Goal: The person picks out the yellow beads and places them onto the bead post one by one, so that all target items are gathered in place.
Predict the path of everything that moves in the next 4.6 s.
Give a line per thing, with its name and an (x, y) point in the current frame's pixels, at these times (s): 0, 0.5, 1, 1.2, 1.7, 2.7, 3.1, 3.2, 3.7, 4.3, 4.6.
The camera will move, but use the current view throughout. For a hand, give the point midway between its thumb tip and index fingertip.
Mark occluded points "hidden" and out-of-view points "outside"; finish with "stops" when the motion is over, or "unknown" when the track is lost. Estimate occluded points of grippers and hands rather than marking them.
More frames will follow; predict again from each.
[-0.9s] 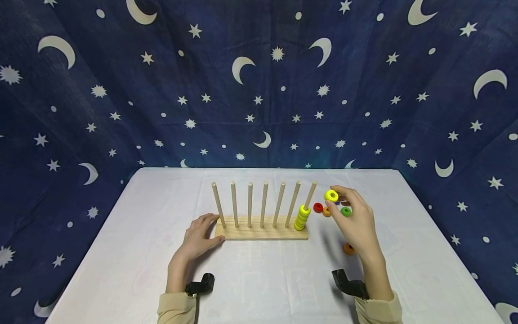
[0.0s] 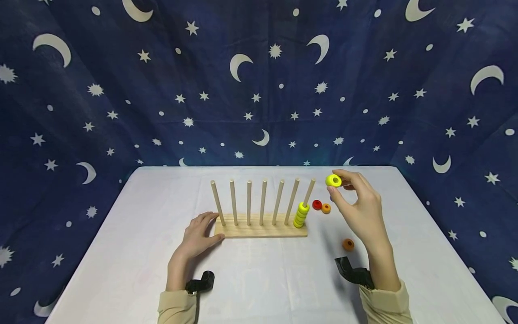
yellow ring bead: (333, 181) (325, 173) (318, 175) (316, 176) (314, 179) (305, 202) stops
right hand: (335, 182) (326, 174) (318, 175) (316, 176) (314, 178) (314, 182) (317, 184) (319, 185) (332, 189) (348, 189) (353, 192)

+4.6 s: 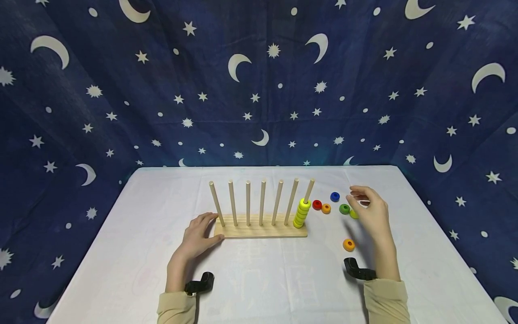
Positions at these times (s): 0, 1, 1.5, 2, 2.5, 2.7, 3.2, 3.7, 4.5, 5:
yellow ring bead: (354, 214) (356, 213) (356, 212) (355, 212) (355, 212) (355, 212) (354, 206) (352, 196) (346, 187) (331, 176)
right hand: (353, 192) (358, 206) (359, 211) (358, 213) (357, 214) (358, 213) (358, 206) (355, 196) (348, 186) (333, 176)

